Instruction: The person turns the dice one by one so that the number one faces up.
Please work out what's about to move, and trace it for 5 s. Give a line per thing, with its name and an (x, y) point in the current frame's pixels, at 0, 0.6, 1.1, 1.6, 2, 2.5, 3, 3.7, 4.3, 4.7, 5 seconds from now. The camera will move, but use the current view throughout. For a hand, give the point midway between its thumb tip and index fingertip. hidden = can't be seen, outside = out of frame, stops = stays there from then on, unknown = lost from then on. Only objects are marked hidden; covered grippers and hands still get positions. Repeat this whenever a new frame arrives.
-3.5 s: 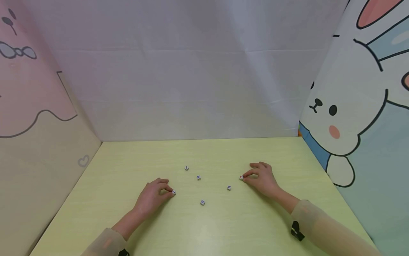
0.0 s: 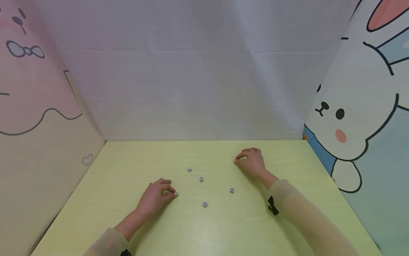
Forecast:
small white die: (232, 190) (232, 190) (232, 190) (232, 190) (232, 190) (232, 190) (233, 186) (239, 180) stops
right hand: (235, 161) (234, 161) (237, 161) (239, 170) (235, 185) (232, 191) (233, 187) (239, 181) stops

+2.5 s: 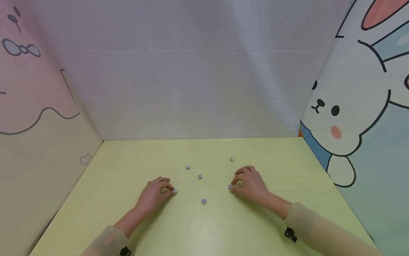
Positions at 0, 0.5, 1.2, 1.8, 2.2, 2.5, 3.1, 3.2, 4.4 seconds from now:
small white die: (230, 187) (231, 183) (237, 178) (237, 178) (237, 179) (237, 179) (235, 171) (235, 171) (236, 180)
right hand: (231, 188) (232, 184) (237, 178) (237, 178) (237, 180) (236, 180) (236, 171) (236, 172) (238, 182)

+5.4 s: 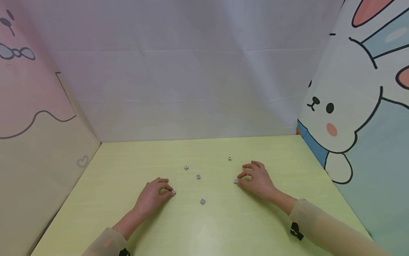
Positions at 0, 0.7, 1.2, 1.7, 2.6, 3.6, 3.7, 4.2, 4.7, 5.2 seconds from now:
small white die: (236, 181) (236, 181) (236, 181) (236, 180) (233, 168) (231, 180) stops
right hand: (238, 181) (236, 182) (235, 182) (236, 180) (233, 168) (232, 182) stops

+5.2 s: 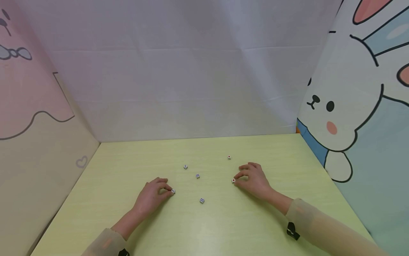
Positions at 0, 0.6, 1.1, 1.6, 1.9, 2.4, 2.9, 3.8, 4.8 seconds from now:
small white die: (233, 181) (233, 181) (235, 179) (240, 168) (240, 162) (240, 156) (237, 154) (234, 157) (234, 157)
right hand: (234, 181) (234, 182) (235, 180) (240, 169) (241, 163) (241, 157) (237, 155) stops

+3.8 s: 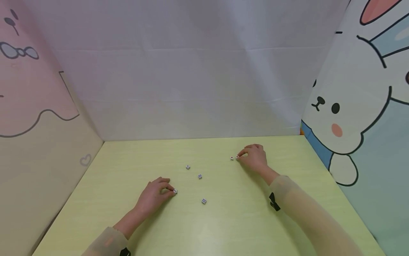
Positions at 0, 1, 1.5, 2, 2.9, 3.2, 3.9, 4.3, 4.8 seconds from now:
right hand: (237, 157) (239, 155) (239, 156) (239, 162) (225, 187) (217, 197) (204, 201) stops

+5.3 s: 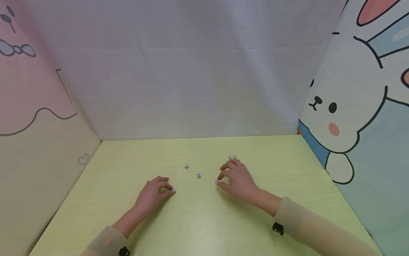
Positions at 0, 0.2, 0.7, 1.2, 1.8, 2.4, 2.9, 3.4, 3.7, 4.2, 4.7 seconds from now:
small white die: (217, 182) (226, 174) (237, 166) (236, 169) (234, 175) (234, 176) (235, 176) (234, 176) (234, 176) (234, 176) (233, 168)
right hand: (217, 183) (227, 175) (237, 168) (236, 171) (234, 177) (235, 176) (235, 176) (234, 177) (235, 178) (234, 177) (233, 169)

